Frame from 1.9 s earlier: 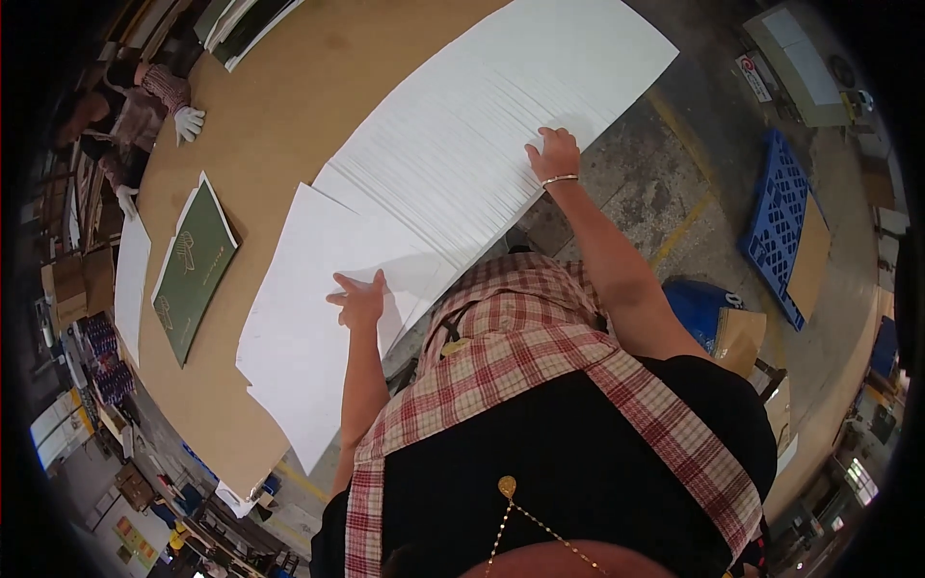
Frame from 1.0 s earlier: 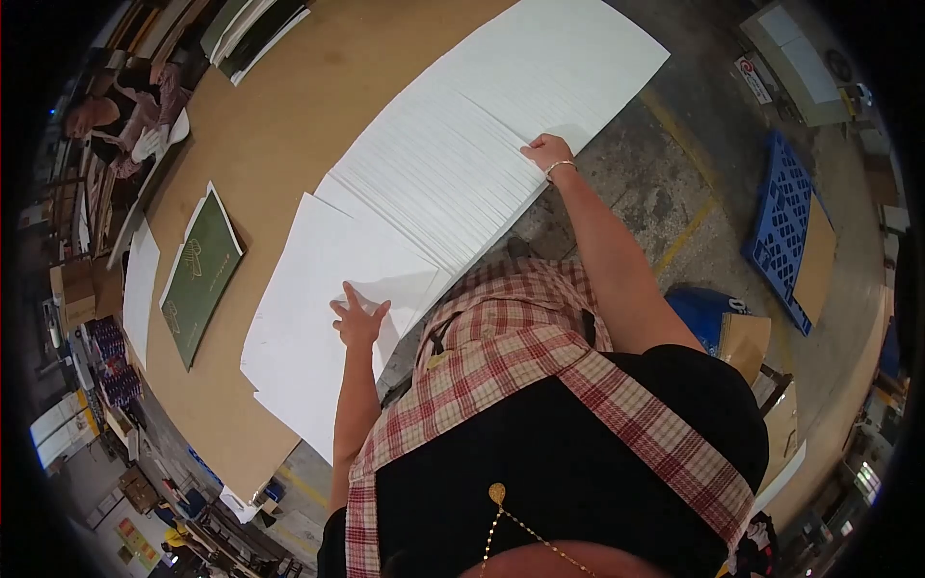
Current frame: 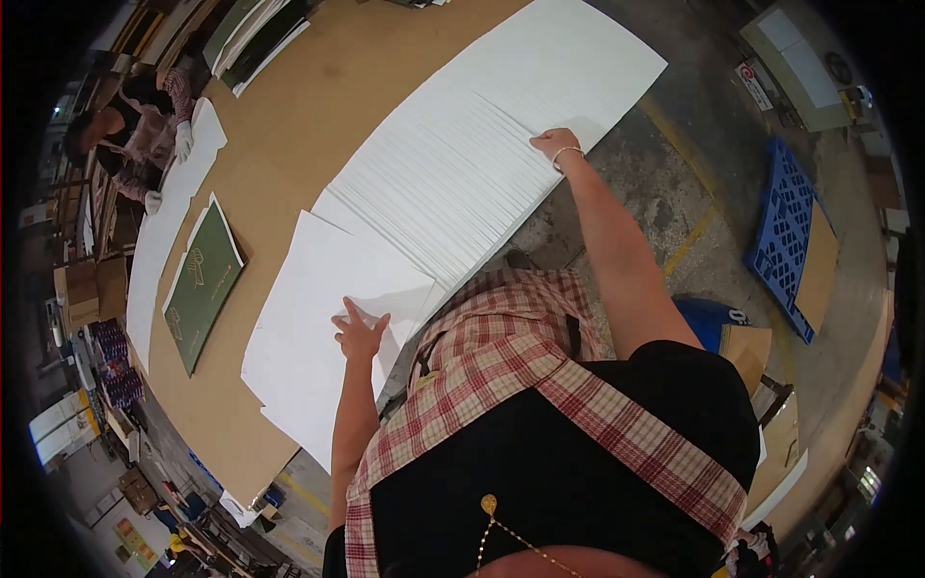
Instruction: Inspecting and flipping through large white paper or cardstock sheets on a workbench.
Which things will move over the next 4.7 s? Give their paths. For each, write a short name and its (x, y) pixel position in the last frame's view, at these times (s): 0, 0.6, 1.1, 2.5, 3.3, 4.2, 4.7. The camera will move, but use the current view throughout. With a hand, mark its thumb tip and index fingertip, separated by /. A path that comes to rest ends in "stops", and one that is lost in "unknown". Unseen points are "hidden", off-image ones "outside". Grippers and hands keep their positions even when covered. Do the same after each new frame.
stack of large white sheets with green printed undersides: (435, 191) (438, 190) (449, 187) (437, 210) (433, 208) (432, 212) (424, 214)
left hand: (387, 318)/(344, 299) (380, 319)/(340, 299) (387, 308)/(340, 288) (399, 307)/(355, 283) (395, 305)/(352, 281) (399, 301)/(355, 279) (412, 343)/(373, 299)
right hand: (530, 142)/(540, 148) (543, 134)/(551, 126) (525, 183)/(528, 161) (509, 176)/(519, 179) (488, 192)/(499, 192) (492, 180)/(502, 184) (471, 221)/(477, 206)

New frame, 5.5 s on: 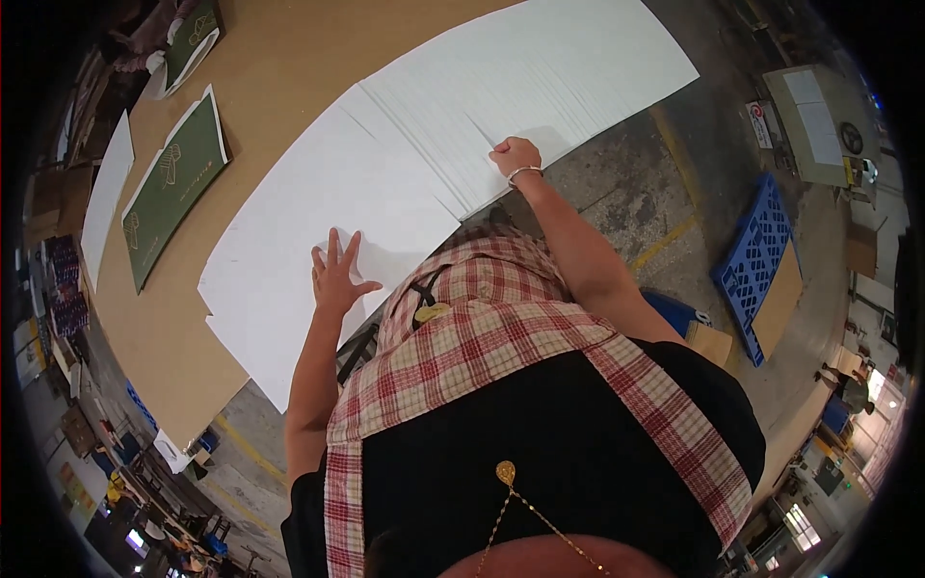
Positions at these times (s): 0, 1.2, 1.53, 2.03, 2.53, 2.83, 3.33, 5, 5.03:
stack of large white sheets with green printed undersides: (434, 152) (416, 154) (418, 152) (435, 160) (468, 139) (466, 146) (460, 150) (385, 192) (384, 192)
right hand: (489, 152)/(497, 152) (482, 167)/(493, 154) (492, 166)/(501, 154) (481, 186)/(492, 169) (581, 162)/(592, 150) (579, 166)/(595, 153) (585, 171)/(600, 163) (462, 223)/(467, 188) (462, 227)/(465, 191)

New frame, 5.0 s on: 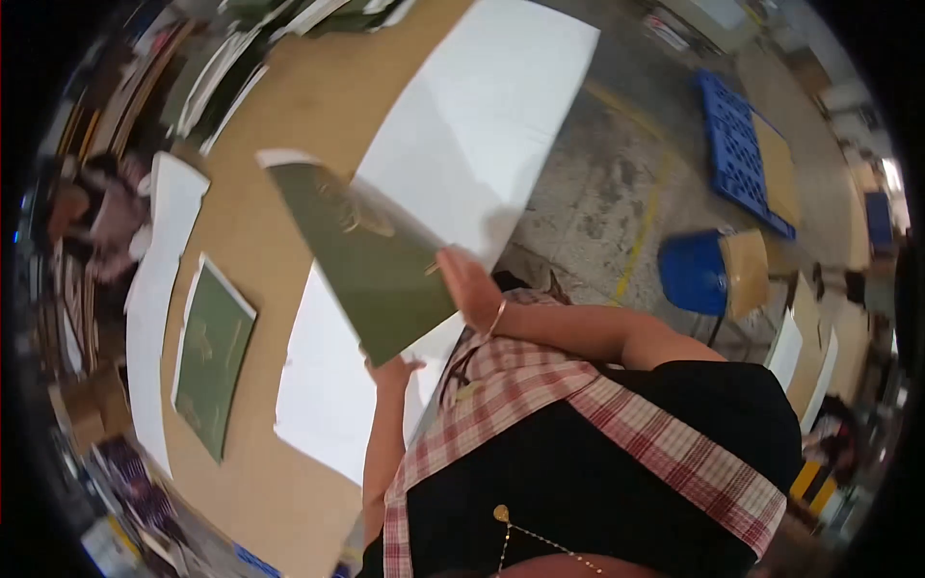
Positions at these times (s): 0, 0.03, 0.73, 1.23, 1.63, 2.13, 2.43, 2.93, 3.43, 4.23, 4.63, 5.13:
stack of large white sheets with green printed undersides: (383, 282) (382, 282) (371, 288) (394, 255) (386, 273) (378, 287) (391, 267) (402, 260) (401, 258) (402, 260) (419, 225) (421, 241)
left hand: (417, 368)/(392, 319) (419, 368)/(393, 319) (413, 373)/(390, 321) (416, 375)/(389, 323) (410, 385)/(383, 334) (405, 388)/(379, 339) (406, 390)/(378, 339) (401, 393)/(375, 341) (398, 400)/(373, 349) (393, 397)/(370, 350) (340, 223)/(312, 205) (361, 185)/(334, 188)
right hand: (456, 274)/(443, 244) (458, 277)/(442, 248) (453, 274)/(438, 246) (476, 228)/(471, 206) (472, 246)/(470, 212) (457, 274)/(449, 247) (474, 214)/(477, 204) (497, 195)/(501, 204) (504, 200)/(500, 217) (500, 204)/(509, 219) (521, 171)/(544, 176) (521, 192)/(529, 193)

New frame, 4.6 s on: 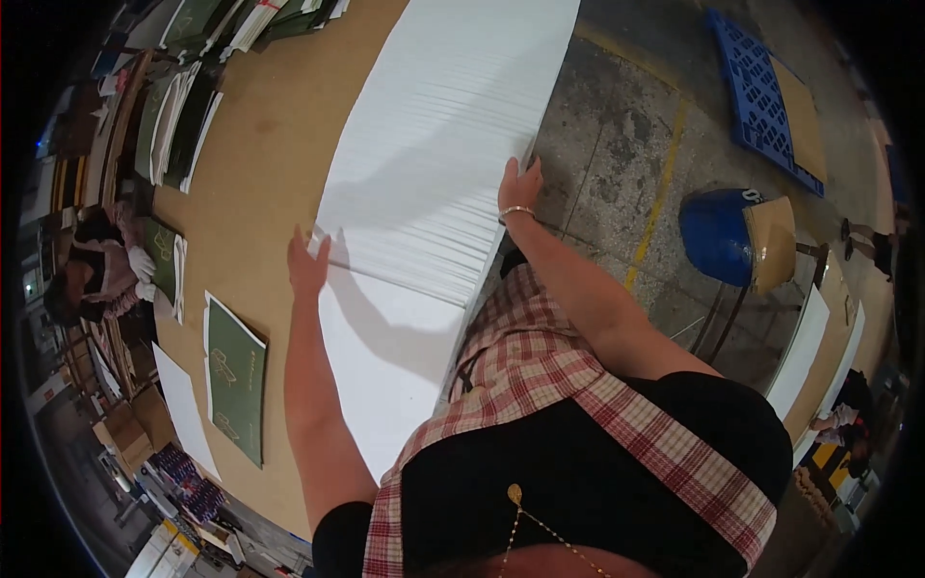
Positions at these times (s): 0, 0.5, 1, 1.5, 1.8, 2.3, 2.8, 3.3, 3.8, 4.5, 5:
stack of large white sheets with green printed undersides: (408, 231) (411, 248) (403, 248) (401, 258) (402, 257) (399, 262) (399, 263) (399, 265) (396, 267) (396, 271) (393, 275)
left hand: (327, 239)/(297, 226) (342, 197)/(318, 201) (343, 253)/(309, 232) (341, 259)/(304, 242) (341, 260)/(306, 240) (340, 262)/(303, 243) (342, 262)/(304, 243) (340, 263)/(304, 244) (338, 266)/(302, 247) stops
right hand: (511, 157)/(539, 158) (512, 184)/(523, 180) (485, 183)/(483, 165) (475, 177)/(484, 179) (470, 180)/(479, 180) (460, 185)/(469, 184) (465, 188)/(474, 187) (445, 196)/(460, 193) (435, 197)/(444, 188) (437, 209)/(448, 208) (439, 228)/(441, 223)

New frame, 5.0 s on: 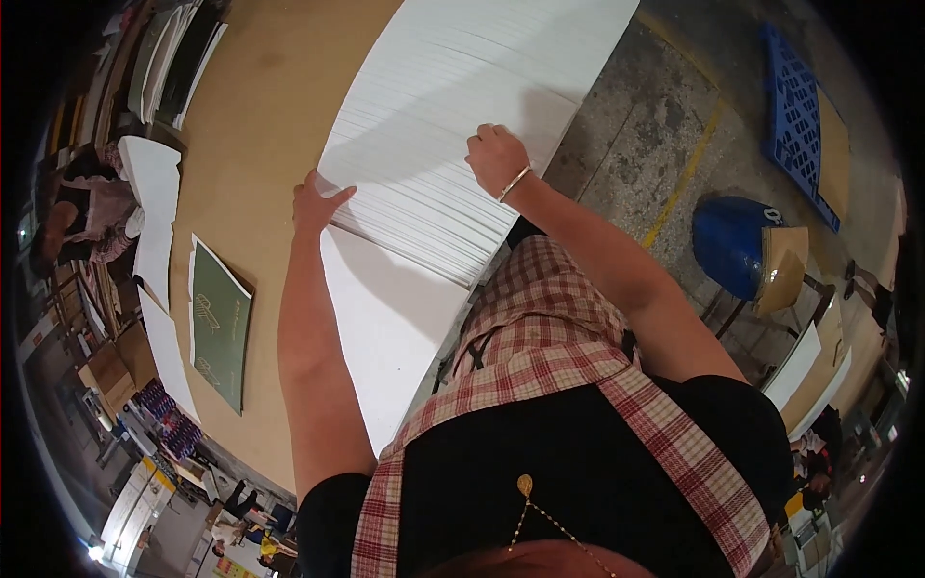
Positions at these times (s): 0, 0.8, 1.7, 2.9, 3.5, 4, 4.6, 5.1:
right hand: (476, 159)/(479, 154) (463, 158)/(468, 148) (464, 156)/(473, 145) (469, 167)/(474, 162) (463, 177)/(474, 173) (469, 177)/(479, 165) (460, 169)/(471, 165) (519, 150)/(535, 129)

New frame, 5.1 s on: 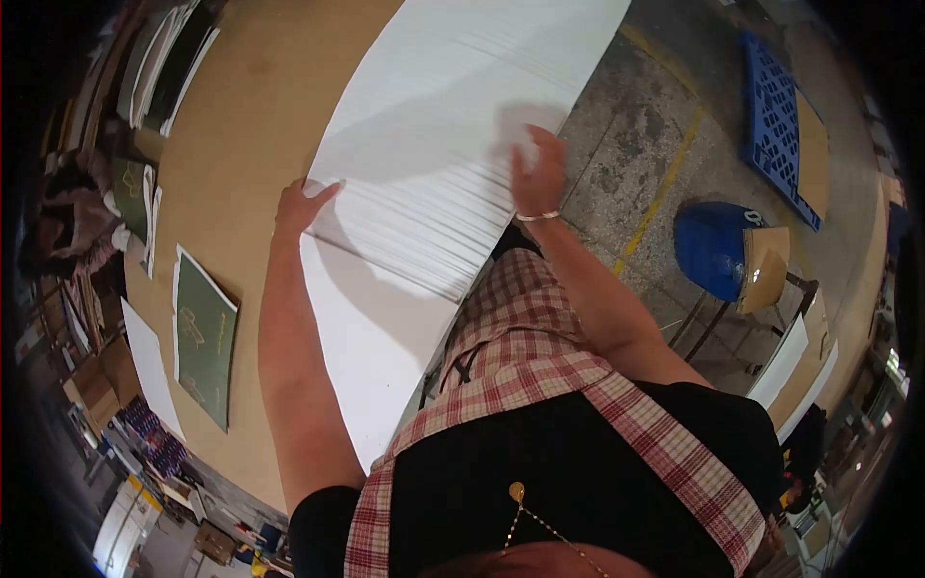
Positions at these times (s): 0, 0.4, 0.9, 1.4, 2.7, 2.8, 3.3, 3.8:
stack of large white sheets with green printed undersides: (405, 210) (413, 207) (400, 219) (394, 226) (396, 220) (396, 217) stops
left hand: (336, 187)/(303, 170) (346, 124)/(314, 131) (316, 155)/(299, 157) (402, 260)/(375, 225) (411, 317)/(362, 272) stops
right hand: (504, 151)/(519, 131) (558, 151)/(529, 145) (576, 153)/(578, 144) (474, 217)/(471, 197) (463, 195)/(470, 184) (460, 192)/(473, 186) (468, 189)/(476, 175) (467, 181)/(479, 180)

